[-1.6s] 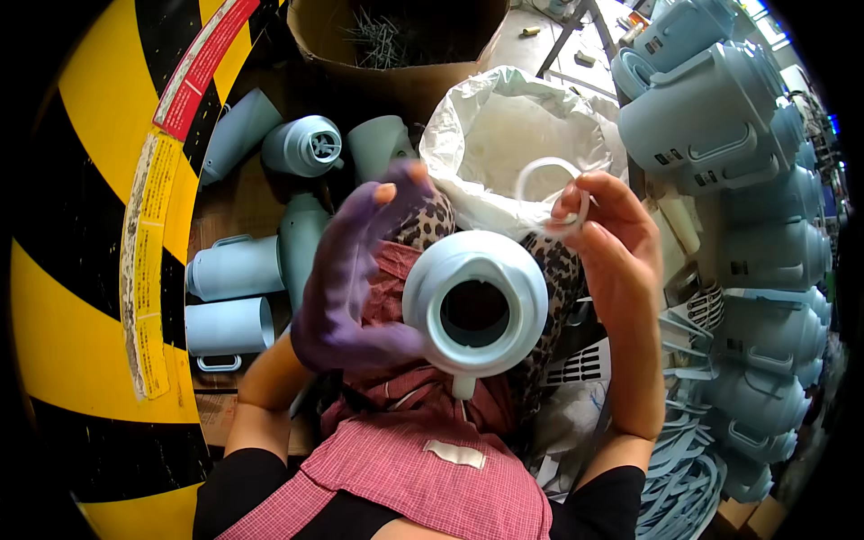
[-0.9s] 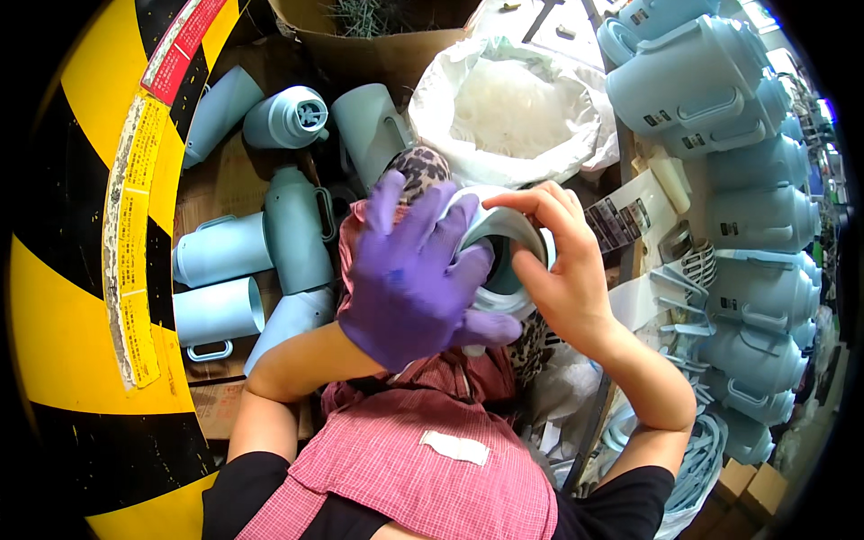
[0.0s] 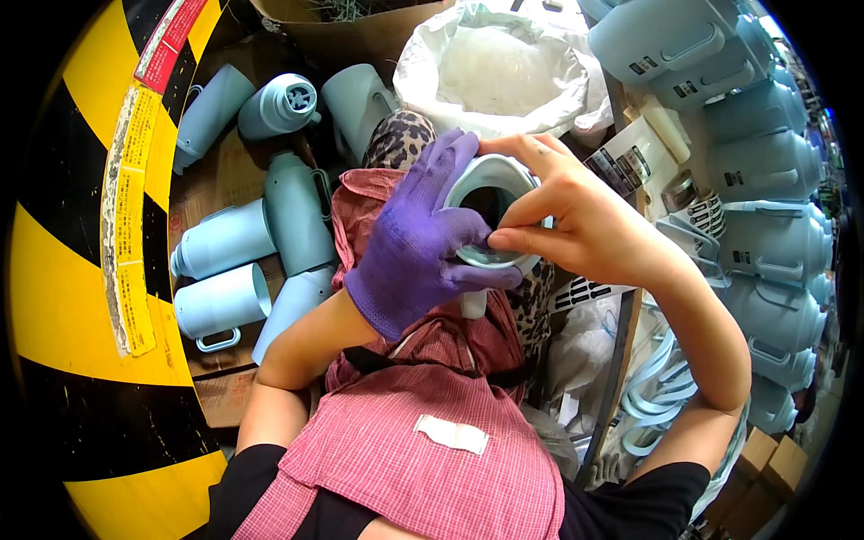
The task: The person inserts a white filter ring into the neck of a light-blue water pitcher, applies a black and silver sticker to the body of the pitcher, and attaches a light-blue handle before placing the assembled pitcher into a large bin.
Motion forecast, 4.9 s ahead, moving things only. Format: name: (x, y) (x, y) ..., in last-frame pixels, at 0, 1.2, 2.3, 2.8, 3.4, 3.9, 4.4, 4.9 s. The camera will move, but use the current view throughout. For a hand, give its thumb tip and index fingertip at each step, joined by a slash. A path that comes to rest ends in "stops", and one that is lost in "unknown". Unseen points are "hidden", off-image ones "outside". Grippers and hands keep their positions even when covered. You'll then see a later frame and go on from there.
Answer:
light-blue pitcher: (483, 223) (464, 214) (474, 210) (474, 210) (477, 210) (477, 209) (468, 205) (393, 215)
black and silver sticker: hidden (643, 159) (639, 156) (638, 158) (554, 290) (480, 297) (472, 285) hidden
left hand: (505, 271)/(476, 224) (498, 82)/(483, 63) (360, 208)/(363, 187) (365, 212)/(369, 192) (445, 317)/(439, 271) (458, 314)/(471, 292) (462, 323)/(483, 300) (378, 48)/(439, 72)
right hand: (502, 247)/(509, 240) (632, 155)/(639, 151) (635, 152)/(642, 153) (637, 153)/(639, 147) (570, 279)/(585, 243) (488, 286)/(512, 256) (472, 258)/(499, 227) (565, 416)/(552, 428)

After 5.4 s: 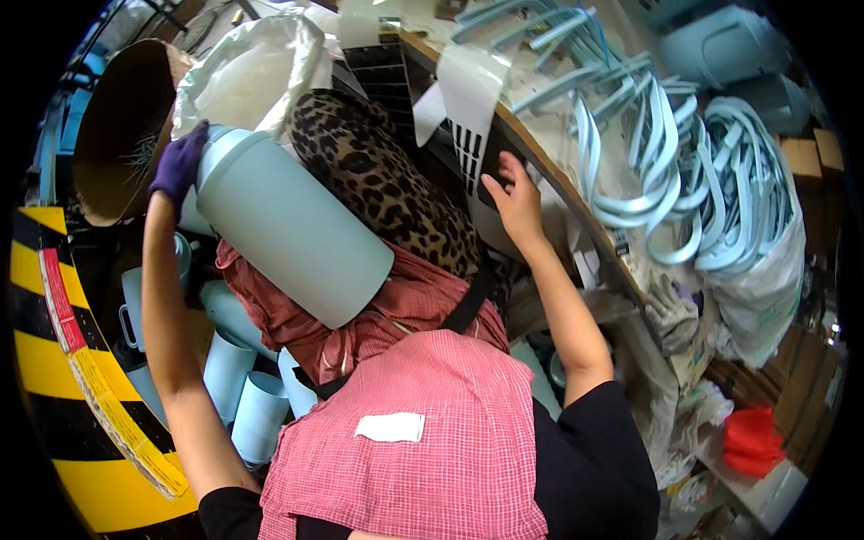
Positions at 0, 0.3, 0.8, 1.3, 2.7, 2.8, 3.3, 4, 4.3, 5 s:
light-blue pitcher: (290, 225) (289, 207) (289, 207) (289, 207) (289, 207) (289, 207) (289, 207) (289, 207) (289, 207) (271, 204)
narrow black label sticker: hidden hidden hidden hidden (460, 121) (462, 123) (419, 189) (251, 175) (256, 166) (271, 162)
left hand: (200, 129)/(202, 131) (362, 120)/(355, 85) (450, 144)/(454, 133) (430, 151)/(450, 123) (443, 160)/(465, 121) (451, 155)/(462, 124) (371, 92)/(385, 87) (210, 183)/(222, 189) (225, 182)/(242, 184) (252, 163)/(242, 178)
right hand: (487, 167)/(501, 150) (468, 169)/(463, 158) (462, 125)/(460, 105) (467, 124)/(460, 113) (463, 129)/(467, 117) (466, 129)/(467, 118) (423, 189)/(426, 179) (259, 166)/(263, 157) (263, 159)/(267, 150) (270, 158)/(277, 149)

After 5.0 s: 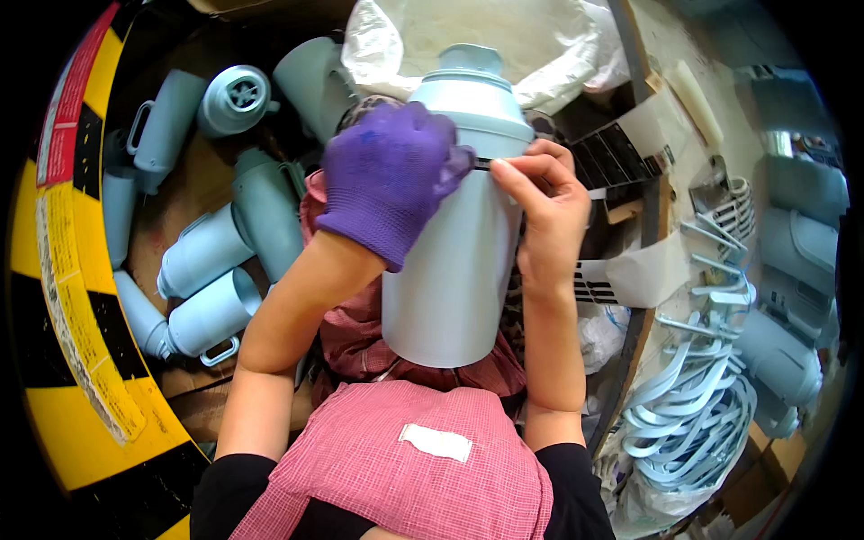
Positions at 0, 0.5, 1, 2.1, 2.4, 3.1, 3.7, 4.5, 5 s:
light-blue pitcher: (455, 223) (535, 262) (535, 262) (535, 262) (535, 262) (535, 262) (383, 179) (428, 247) (437, 251)
narrow black label sticker: (479, 163) hidden hidden hidden hidden (417, 146) (352, 75) (312, 149) (298, 244)
white backing strip of narrow black labels: (635, 274) (635, 274) (678, 245) (657, 247) (661, 260) stops
worn yellowish bar weight: hidden hidden (705, 267) (706, 228) (715, 235) stops
tied bunch of light-blue handles: (718, 263) (718, 263) (704, 330) (738, 327) (738, 327) (744, 326) (732, 312) stops
round light-blue base cap: hidden hidden hidden hidden hidden hidden hidden (501, 424) (671, 389)
left hand: (469, 152)/(436, 146) (537, 179)/(567, 152) (626, 267)/(657, 257) (685, 211)/(737, 208) (665, 253)/(692, 218) (723, 312)/(712, 291) (403, 11)/(413, 5) (377, 28)/(402, 15) (308, 217)/(302, 187)
right hand: (492, 171)/(501, 164) (731, 241)/(737, 229) (714, 282)/(721, 279) (707, 262)/(722, 233) (715, 256)/(735, 226) (664, 378)/(680, 367) (539, 442)/(533, 443) (495, 441)/(515, 423) (588, 454)/(657, 427)

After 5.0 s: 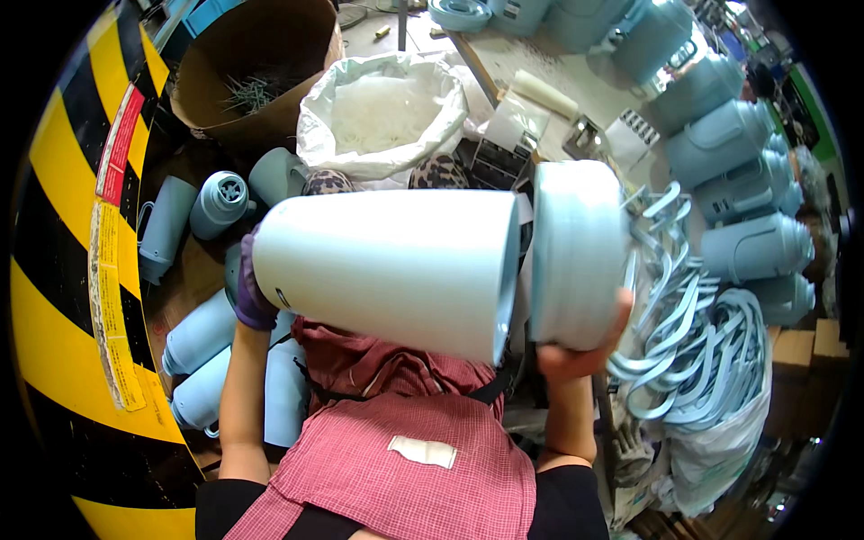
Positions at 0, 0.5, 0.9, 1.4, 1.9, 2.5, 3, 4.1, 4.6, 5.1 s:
light-blue pitcher: (385, 273) (348, 272) (331, 255) (319, 270) (350, 294) (361, 307) (335, 367) (382, 155) (648, 53) hidden
round light-blue base cap: (578, 256) (496, 259) (459, 296) (460, 272) (440, 265) (432, 257) hidden (425, 346) hidden hidden
light-blue U-shaped handle: hidden hidden (687, 271) (696, 231) (747, 208) (421, 102) (371, 189) (527, 152) hidden hidden
left hand: (286, 260)/(279, 235) (205, 328)/(187, 265) (227, 249)/(220, 182) (285, 334)/(202, 184) (361, 358)/(260, 232) (402, 376)/(299, 263) (336, 316)/(343, 257) (307, 156)/(303, 101) (240, 333)/(224, 336) (235, 412)/(217, 429)
right hand: (546, 356)/(597, 301) (516, 253)/(492, 250) (657, 266)/(668, 258) (696, 292)/(718, 286) (685, 293)/(735, 317) (522, 198)/(522, 146) (487, 256)/(499, 196) (503, 113)/(470, 105) (657, 91)/(667, 88) (628, 84)/(629, 73)

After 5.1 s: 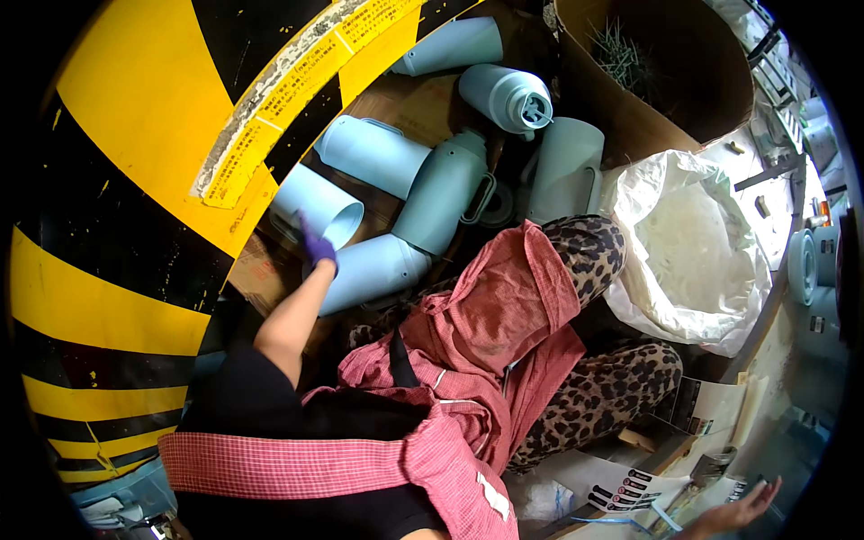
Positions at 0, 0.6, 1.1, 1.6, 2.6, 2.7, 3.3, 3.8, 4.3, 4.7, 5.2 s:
light-blue pitcher: (316, 207) (568, 361) (558, 425) (786, 135) (613, 410) (607, 413) (599, 402) (582, 399) (588, 398) (588, 409) (588, 411)
light-blue plastic neck insert with stem: hidden (763, 365) (625, 416) hidden hidden hidden hidden hidden hidden hidden hidden
white filter ring: hidden hidden hidden hidden (690, 266) (691, 281) (646, 401) (591, 398) (604, 394) (595, 405) (588, 414)
left hand: (316, 226)/(288, 216) (456, 323)/(475, 309) (559, 451)/(710, 355) unknown
right hand: (764, 484)/(774, 478) (765, 367)/(750, 324) (593, 437)/(623, 409) unknown

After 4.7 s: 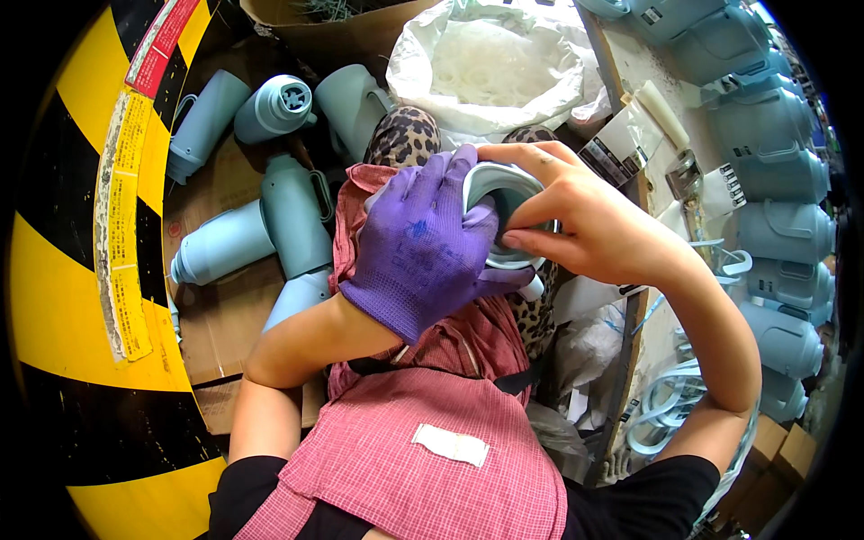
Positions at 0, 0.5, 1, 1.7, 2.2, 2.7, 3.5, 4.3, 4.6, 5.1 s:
light-blue pitcher: (497, 220) (499, 221) (497, 228) (460, 177) (464, 206) (474, 205) (479, 207) (463, 220) (430, 231) (462, 207)
black and silver sticker: hidden hidden hidden (637, 159) (636, 157) (641, 150) (497, 297) (489, 303) hidden hidden
left hand: (518, 262)/(478, 205) (515, 272)/(473, 224) (505, 275)/(479, 224) (406, 25)/(427, 31) (449, 76)/(447, 62) (408, 247)/(415, 225) (469, 308)/(468, 257) (441, 330)/(464, 322) (398, 67)/(412, 83) (477, 86)/(477, 62)
right hand: (521, 242)/(525, 235) (523, 258)/(517, 251) (513, 260)/(514, 254) (636, 159)/(655, 148) (644, 158)/(647, 150) (648, 154)/(651, 148) (516, 292)/(526, 267) (492, 260)/(500, 219) (625, 265)/(625, 250) (664, 252)/(673, 245)

